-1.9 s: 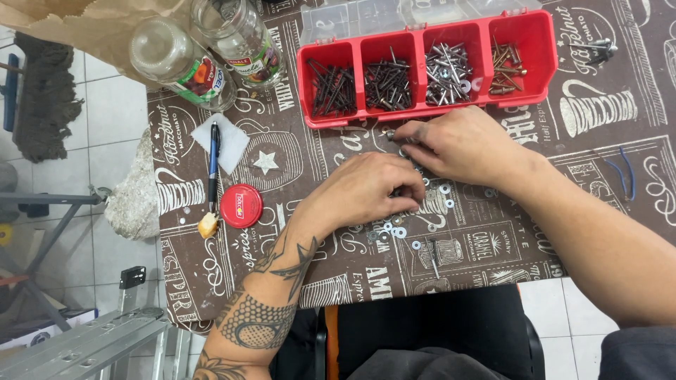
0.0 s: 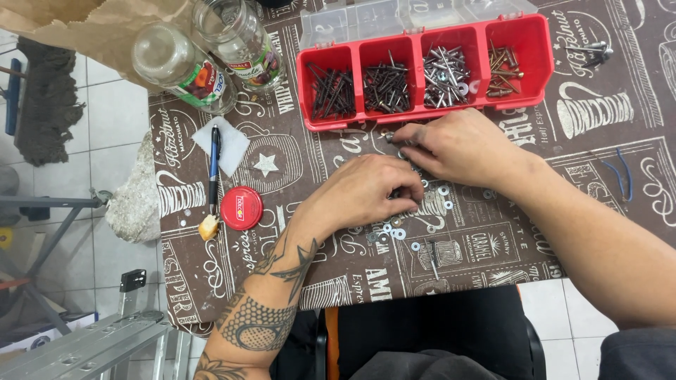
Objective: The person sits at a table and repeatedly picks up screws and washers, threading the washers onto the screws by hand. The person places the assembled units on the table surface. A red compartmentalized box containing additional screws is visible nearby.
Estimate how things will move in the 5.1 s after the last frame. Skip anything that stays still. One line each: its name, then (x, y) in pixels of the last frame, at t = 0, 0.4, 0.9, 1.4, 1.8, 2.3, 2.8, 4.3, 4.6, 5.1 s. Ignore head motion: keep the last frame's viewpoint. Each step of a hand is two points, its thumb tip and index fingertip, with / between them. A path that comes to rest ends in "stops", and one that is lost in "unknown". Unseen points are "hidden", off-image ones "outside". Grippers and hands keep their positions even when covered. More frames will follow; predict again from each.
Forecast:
small metal washer: hidden hidden hidden hidden (408, 218) hidden hidden (393, 138) stops
left hand: (415, 209)/(413, 206) (414, 209)/(414, 205) (416, 209)/(417, 207) (414, 226)/(420, 214) (414, 233)/(418, 217) (414, 225)/(412, 217) (418, 212)/(410, 208) (397, 174)/(395, 160) (395, 164)/(395, 157) (394, 157)/(395, 152)

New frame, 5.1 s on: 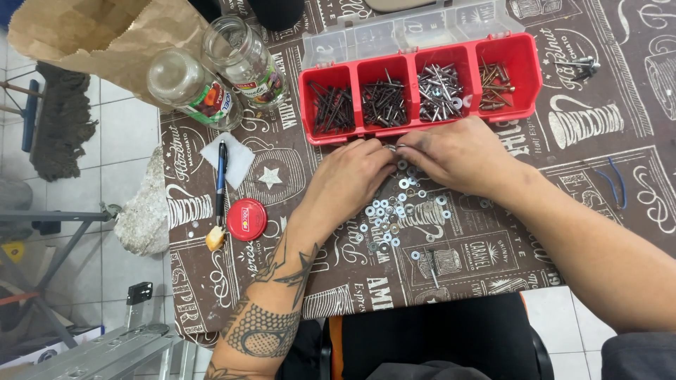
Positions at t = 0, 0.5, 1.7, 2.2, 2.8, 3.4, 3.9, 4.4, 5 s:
left hand: (391, 169)/(392, 164) (391, 170)/(392, 164) (381, 145)/(377, 145) (383, 146)/(381, 147) (385, 149)/(383, 148) stops
right hand: (401, 152)/(406, 152) (401, 152)/(408, 153) (383, 223)/(388, 219) (384, 216)/(383, 215) (387, 215)/(391, 208) (384, 217)/(395, 207) (385, 217)/(399, 207) stops

